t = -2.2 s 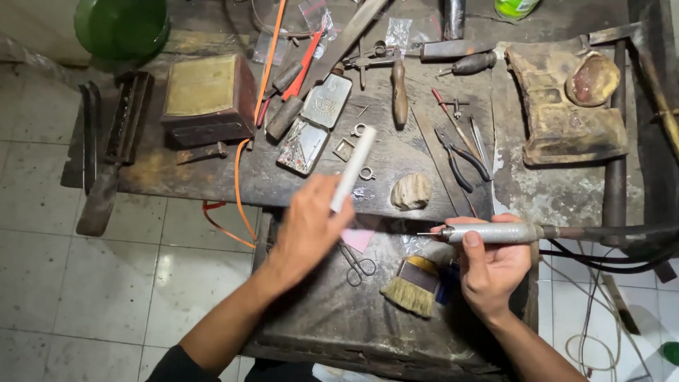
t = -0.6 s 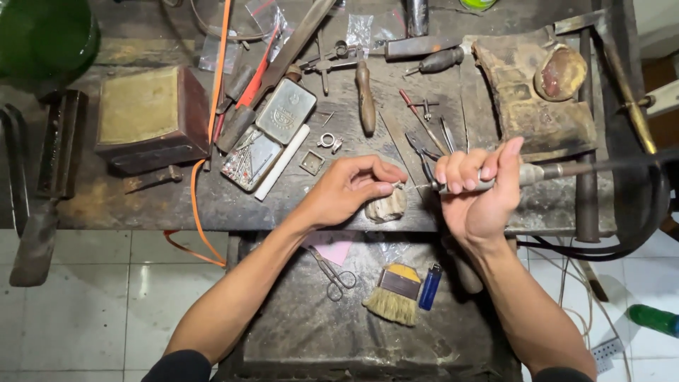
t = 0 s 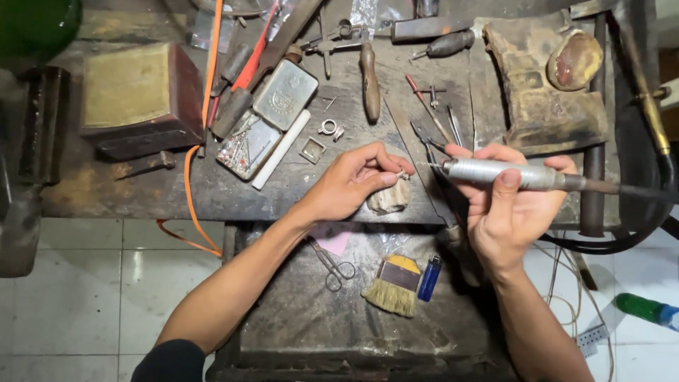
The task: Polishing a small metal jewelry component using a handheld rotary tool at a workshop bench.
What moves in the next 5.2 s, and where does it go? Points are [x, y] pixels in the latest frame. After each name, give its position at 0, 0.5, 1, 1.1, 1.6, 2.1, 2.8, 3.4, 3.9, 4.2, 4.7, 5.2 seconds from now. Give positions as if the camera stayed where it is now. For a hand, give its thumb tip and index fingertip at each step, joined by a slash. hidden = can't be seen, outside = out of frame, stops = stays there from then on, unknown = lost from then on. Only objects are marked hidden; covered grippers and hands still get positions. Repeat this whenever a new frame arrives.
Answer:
silver rotary tool handpiece: [502, 174] [491, 175] [486, 188] [486, 189] [482, 189] [479, 187] [483, 186] [496, 191] [483, 191] [480, 192] stops
right hand: [503, 169]/[539, 161] [473, 176]/[503, 166] [456, 177]/[514, 173] [457, 181]/[513, 177] [450, 180]/[508, 177] [438, 178]/[500, 173] [437, 176]/[503, 169] [465, 180]/[516, 180] [453, 181]/[500, 180] [445, 182]/[495, 180] [442, 180]/[497, 172] [442, 183]/[506, 182]

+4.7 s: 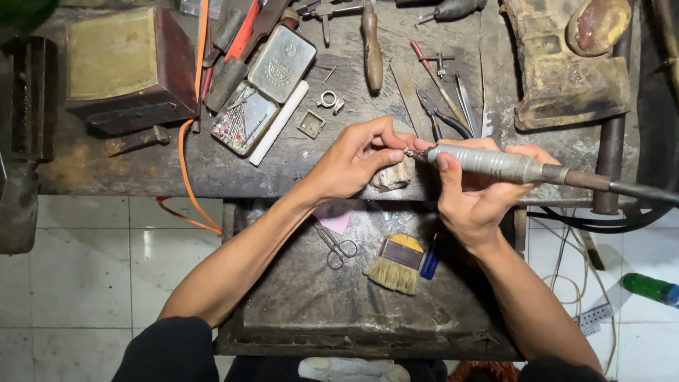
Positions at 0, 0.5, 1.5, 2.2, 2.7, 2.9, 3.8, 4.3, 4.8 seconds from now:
right hand: [447, 152]/[507, 142] [446, 156]/[515, 153] [439, 159]/[515, 154] [455, 159]/[527, 158] [457, 159]/[509, 165] [452, 160]/[512, 163] [454, 158]/[509, 159] [443, 157]/[516, 155] [441, 157]/[510, 158]

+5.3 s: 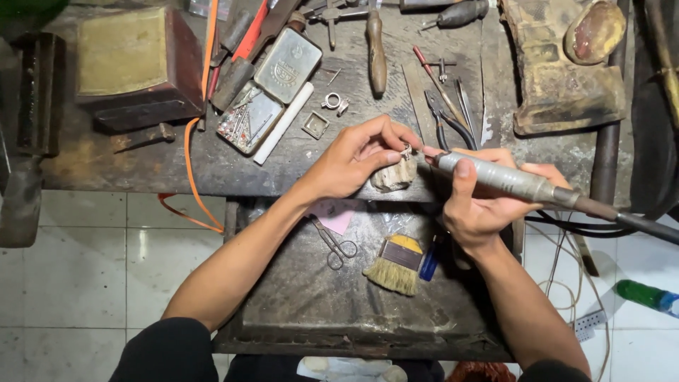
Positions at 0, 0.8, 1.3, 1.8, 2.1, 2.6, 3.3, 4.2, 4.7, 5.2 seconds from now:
silver rotary tool handpiece: [495, 177] [498, 168] [499, 166] [491, 164] [486, 168] [483, 169] stops
left hand: [399, 154]/[395, 154] [406, 163]/[408, 141] [403, 161]/[403, 130] [400, 156]/[404, 135] [398, 158]/[398, 151] [398, 156]/[393, 155] [399, 156]/[392, 156] [399, 156]/[391, 160] stops
right hand: [467, 159]/[518, 166] [472, 154]/[524, 155] [472, 153]/[524, 153] [459, 158]/[509, 159] [456, 157]/[505, 159] [458, 158]/[503, 160] [459, 157]/[503, 160] [451, 159]/[499, 161] stops

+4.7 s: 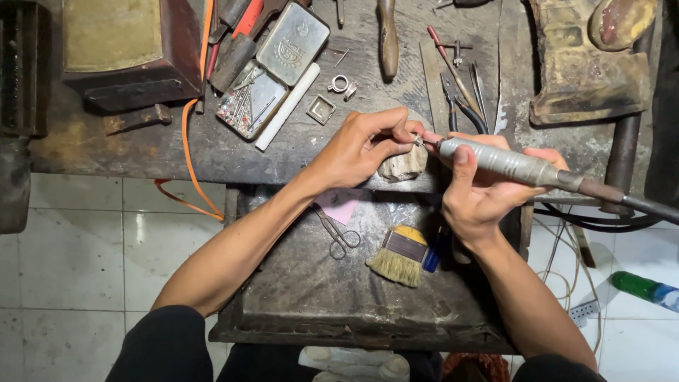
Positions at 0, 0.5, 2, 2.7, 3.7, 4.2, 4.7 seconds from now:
silver rotary tool handpiece: [498, 162] [498, 161] [508, 159] [503, 89] [475, 58] [509, 161] [501, 168]
right hand: [467, 147]/[518, 150] [465, 146]/[519, 148] [480, 144]/[540, 144] [475, 79]/[532, 71] [446, 54]/[503, 37] [486, 153]/[534, 152] [478, 158]/[532, 160]

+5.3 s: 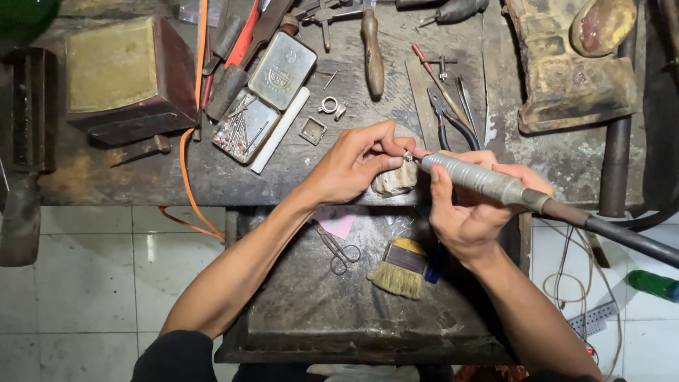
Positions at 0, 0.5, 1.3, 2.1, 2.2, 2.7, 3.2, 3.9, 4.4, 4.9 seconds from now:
silver rotary tool handpiece: [474, 178] [476, 177] [478, 180] [480, 173] [480, 173] [487, 176] [482, 173] [482, 174] [483, 168] [485, 167]
right hand: [438, 168]/[499, 170] [439, 166]/[499, 168] [449, 168]/[503, 172] [444, 165]/[530, 169] [445, 164]/[538, 169] [456, 166]/[512, 165] [451, 164]/[505, 162] [455, 164]/[505, 160] [445, 161]/[508, 150] [448, 158]/[529, 138]

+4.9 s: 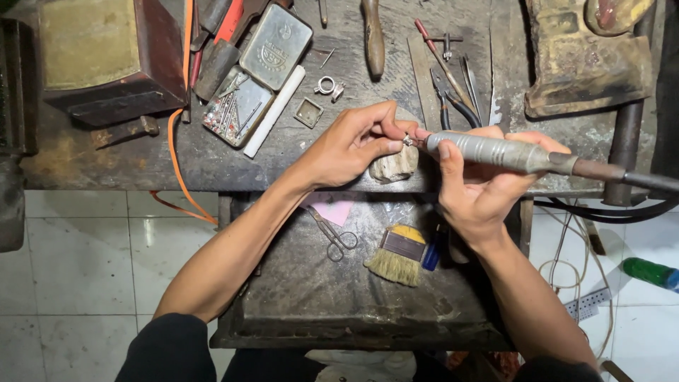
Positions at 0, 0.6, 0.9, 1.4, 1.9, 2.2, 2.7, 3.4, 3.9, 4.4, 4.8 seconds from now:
white wax candle stick: [274, 111] [274, 111] [274, 111] [274, 111] [274, 111] [274, 111] [274, 111] [274, 111] [274, 111] [278, 102] [292, 114]
silver rotary tool handpiece: [489, 152] [497, 162] [497, 161] [501, 162] [498, 161] [494, 160] [496, 161] [496, 163] [504, 144] [488, 124] [490, 136]
small silver ring: [407, 140] [407, 140] [407, 139] [401, 133] [397, 131] [396, 131] [401, 130] [404, 136] [377, 129] stops
left hand: [399, 144]/[390, 144] [399, 141]/[387, 142] [402, 140]/[389, 144] [404, 147]/[398, 120] [405, 143]/[392, 120] [407, 145]/[385, 120] [398, 138]/[397, 119] [399, 142]/[399, 117] [332, 115]/[354, 92] [264, 131]/[278, 106] [304, 116]/[285, 115]
right hand: [450, 142]/[538, 121] [464, 148]/[524, 147] [464, 145]/[527, 144] [467, 148]/[526, 150] [463, 150]/[519, 150] [459, 149]/[513, 149] [462, 152]/[517, 152] [468, 154]/[522, 152] [475, 136]/[536, 130] [451, 122]/[513, 112] [454, 135]/[512, 124]

